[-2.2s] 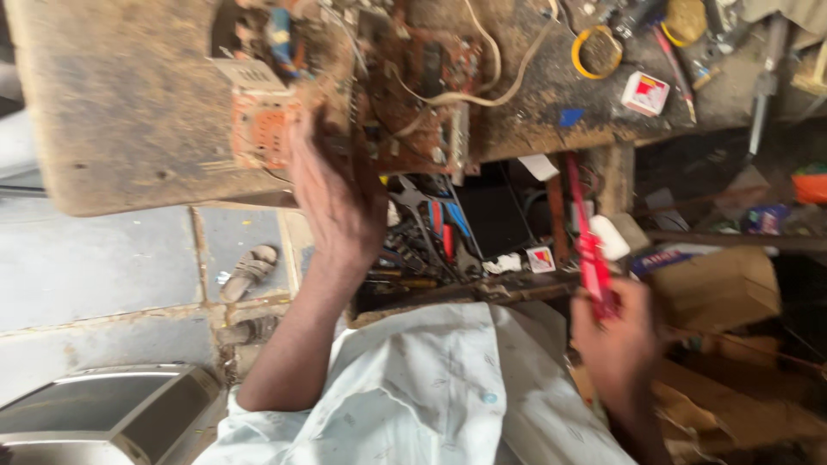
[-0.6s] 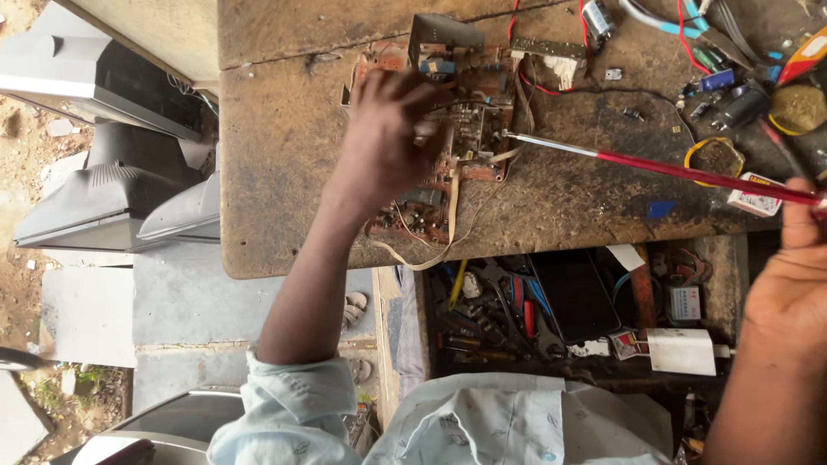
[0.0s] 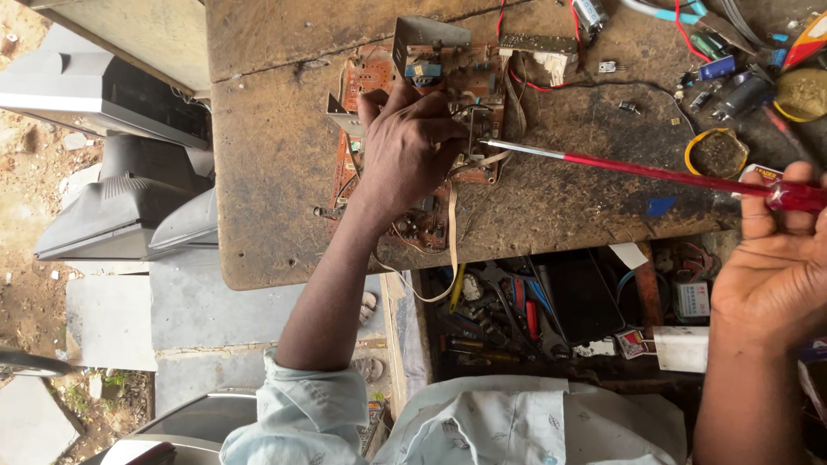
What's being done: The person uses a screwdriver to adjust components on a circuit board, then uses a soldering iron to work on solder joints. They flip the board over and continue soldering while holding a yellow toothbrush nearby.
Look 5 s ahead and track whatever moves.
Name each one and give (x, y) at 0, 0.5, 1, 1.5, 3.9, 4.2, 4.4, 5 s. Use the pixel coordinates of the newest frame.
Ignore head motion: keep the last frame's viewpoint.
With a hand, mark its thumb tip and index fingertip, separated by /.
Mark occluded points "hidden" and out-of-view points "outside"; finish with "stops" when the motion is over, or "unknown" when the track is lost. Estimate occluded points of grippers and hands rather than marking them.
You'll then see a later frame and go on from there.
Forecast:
long red screwdriver: (672, 174) (669, 175) (668, 178) (667, 179) hidden hidden (687, 137) (698, 131)

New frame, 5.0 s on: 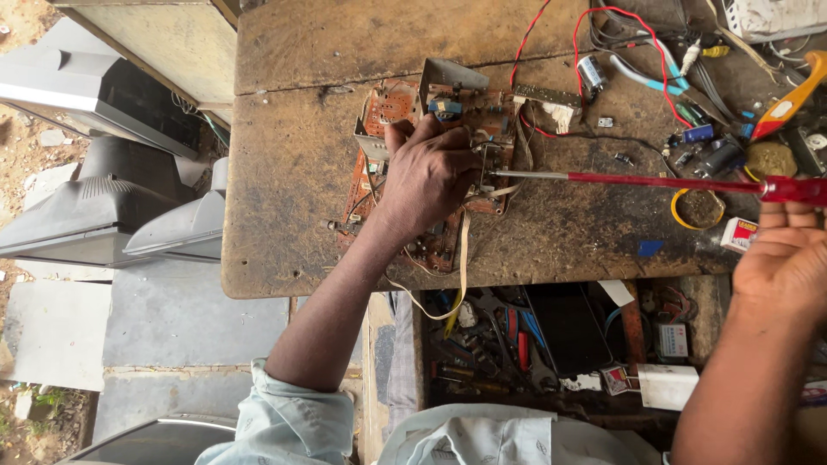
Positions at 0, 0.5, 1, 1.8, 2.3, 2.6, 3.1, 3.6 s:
right hand: outside/(826, 181) outside/(826, 189) outside outside outside outside outside outside

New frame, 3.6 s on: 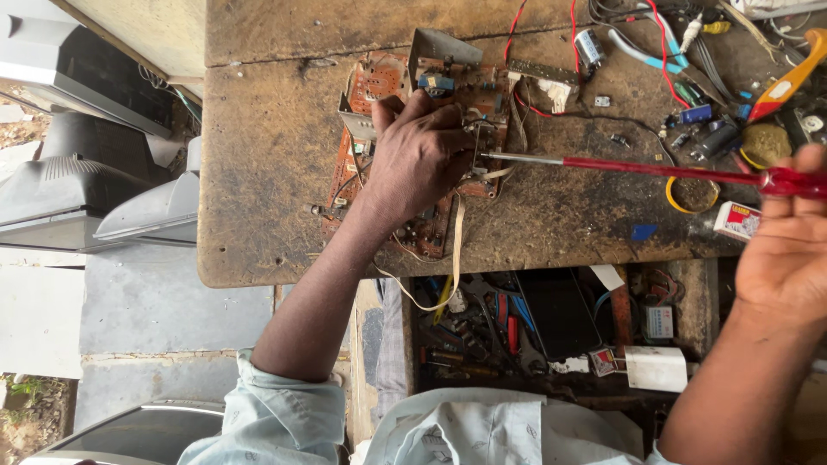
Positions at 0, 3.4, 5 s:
left hand: (472, 156)/(469, 148) (475, 153)/(478, 139) (475, 135)/(478, 133)
right hand: outside (820, 207)/(810, 175) unknown

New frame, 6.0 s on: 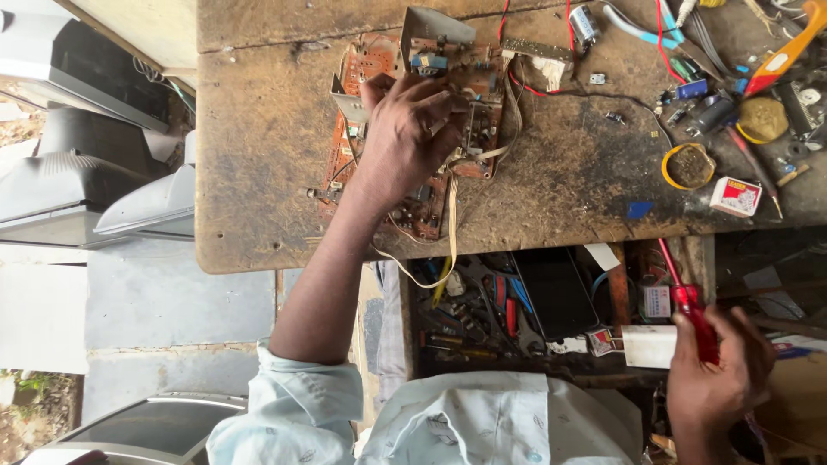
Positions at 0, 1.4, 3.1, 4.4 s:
circuit board: (416, 129) (416, 129) (395, 183) (382, 125)
long red screwdriver: (682, 297) hidden (610, 306) (610, 306)
yellow toothbrush: (442, 280) (442, 280) (442, 280) (479, 287)
left hand: (463, 118)/(463, 110) (465, 125)/(469, 117) (374, 272)/(358, 278) (464, 318)/(461, 311)
right hand: (684, 317)/(712, 316) (583, 133)/(590, 128) (584, 134)/(603, 106) (409, 88)/(398, 92)

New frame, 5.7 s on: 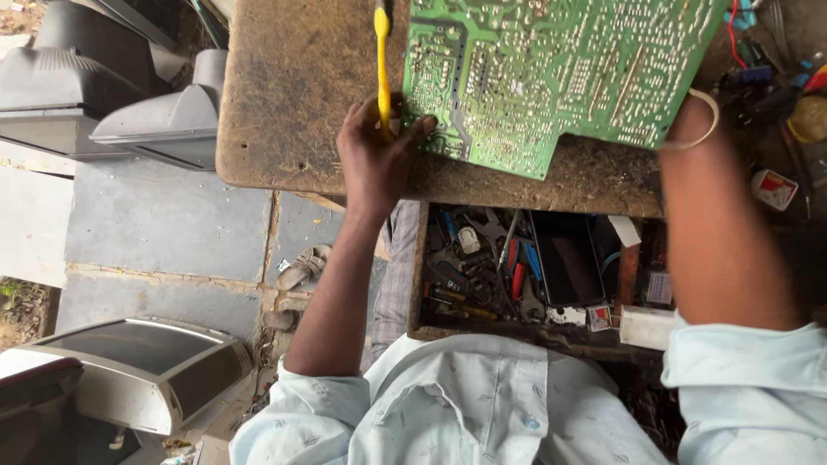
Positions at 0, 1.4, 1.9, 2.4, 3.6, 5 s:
circuit board: (543, 65) (516, 67) (516, 68) (523, 78) stops
yellow toothbrush: (382, 71) (387, 78) (398, 80) (407, 90) stops
soldering iron: hidden hidden hidden hidden (750, 190) (644, 185)
left hand: (434, 126)/(402, 103) (432, 132)/(412, 111) (431, 139)/(407, 87) (437, 146)/(408, 81) (427, 139)/(412, 87) (426, 137)/(416, 88)
right hand: (645, 15)/(637, 20) outside unknown

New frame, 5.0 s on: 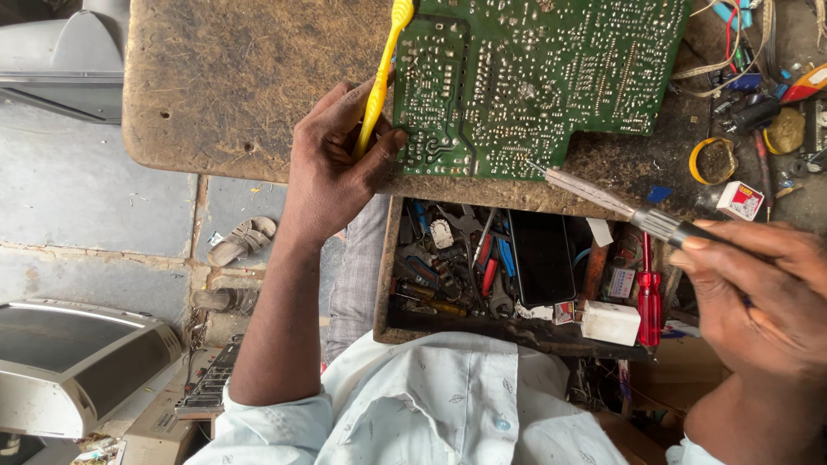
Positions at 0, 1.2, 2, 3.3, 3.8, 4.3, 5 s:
yellow toothbrush: (384, 75) (384, 73) (443, 144) (507, 155) (520, 187) (420, 159) (350, 60)
soldering iron: (653, 222) (630, 232) (616, 228) (632, 229) (746, 208) outside hidden
left hand: (404, 137)/(394, 75) (400, 138)/(393, 77) (419, 200)/(414, 143) (456, 247)/(483, 176) (482, 263)/(506, 215) (402, 213)/(404, 179) (353, 111)/(345, 81)
right hand: (680, 256)/(700, 239) (675, 287)/(641, 238) (650, 278)/(622, 243) (674, 269)/(676, 250) (799, 275)/(800, 258) outside outside

